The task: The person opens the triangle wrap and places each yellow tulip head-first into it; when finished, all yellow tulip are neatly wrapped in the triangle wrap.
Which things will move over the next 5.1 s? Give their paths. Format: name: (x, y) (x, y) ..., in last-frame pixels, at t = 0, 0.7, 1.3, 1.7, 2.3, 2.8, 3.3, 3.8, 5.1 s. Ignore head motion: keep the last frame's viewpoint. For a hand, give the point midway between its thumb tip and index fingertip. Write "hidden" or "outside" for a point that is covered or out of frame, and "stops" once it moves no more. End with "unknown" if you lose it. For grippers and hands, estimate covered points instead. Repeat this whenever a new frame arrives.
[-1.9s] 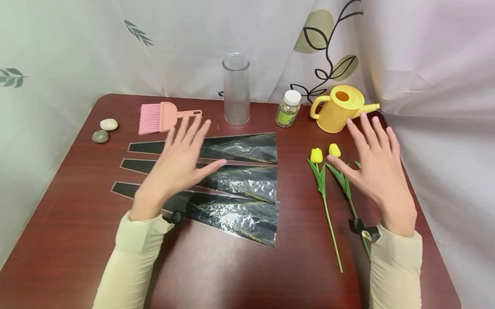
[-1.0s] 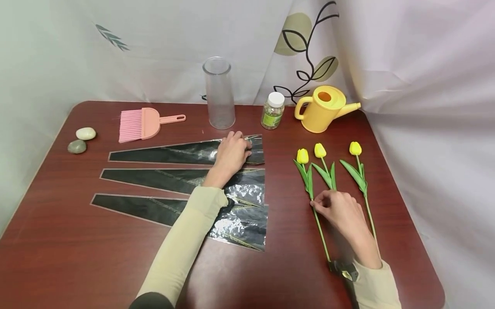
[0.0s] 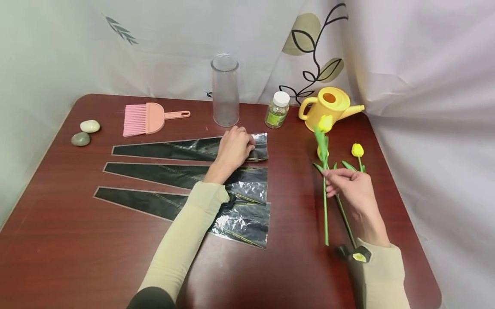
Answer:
yellow tulip: (325, 173) (322, 142) (265, 148) (260, 151) (261, 150) (248, 149) (234, 149) (233, 149) (215, 149)
right hand: (323, 174) (316, 139) (260, 148) (280, 141) (292, 150) (283, 148) (265, 149) (279, 148) (268, 150)

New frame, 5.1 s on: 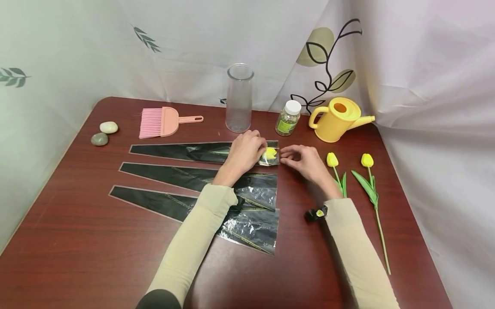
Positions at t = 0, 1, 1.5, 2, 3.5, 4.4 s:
yellow tulip: (345, 197) (349, 209) (350, 210) (350, 210) (367, 190) (285, 188)
left hand: (262, 148) (260, 193) (261, 191) stops
right hand: (279, 156) (350, 212) (350, 214) (351, 213) (359, 189) (285, 190)

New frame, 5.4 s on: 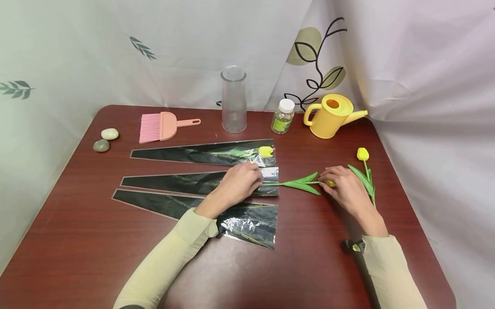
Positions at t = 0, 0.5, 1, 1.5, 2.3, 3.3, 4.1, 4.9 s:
yellow tulip: (280, 184) (251, 184) (246, 184) (245, 183) (227, 183) (220, 183) stops
yellow tulip: (373, 197) (373, 197) (373, 197) (373, 197) (373, 197) (373, 197) (389, 208) (405, 216)
black triangular plastic flower sleeve: (196, 210) (196, 210) (196, 210) (196, 210) (196, 210) (196, 210) (205, 216) (210, 217)
left hand: (258, 185) (261, 184) (261, 184) (262, 183) (262, 182) (259, 204) (264, 226) (270, 224)
right hand: (318, 184) (286, 187) (281, 188) (299, 189) (280, 188) (359, 185) (378, 208) (370, 204)

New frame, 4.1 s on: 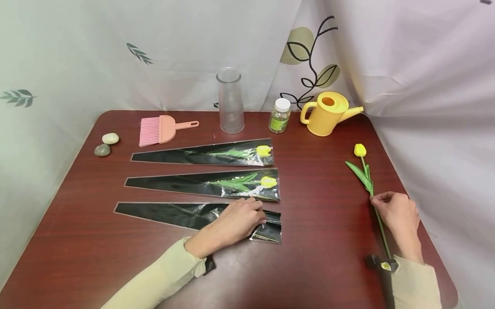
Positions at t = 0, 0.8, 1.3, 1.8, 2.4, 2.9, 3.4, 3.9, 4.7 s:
yellow tulip: (373, 198) (375, 201) (376, 216) (320, 217) (281, 217) (281, 216) (279, 218) (248, 217) (244, 218)
left hand: (262, 224) (268, 222) (271, 219) stops
right hand: (376, 203) (367, 199) (361, 213) (318, 220) (288, 228) (330, 221) (325, 224) (292, 228) (308, 235)

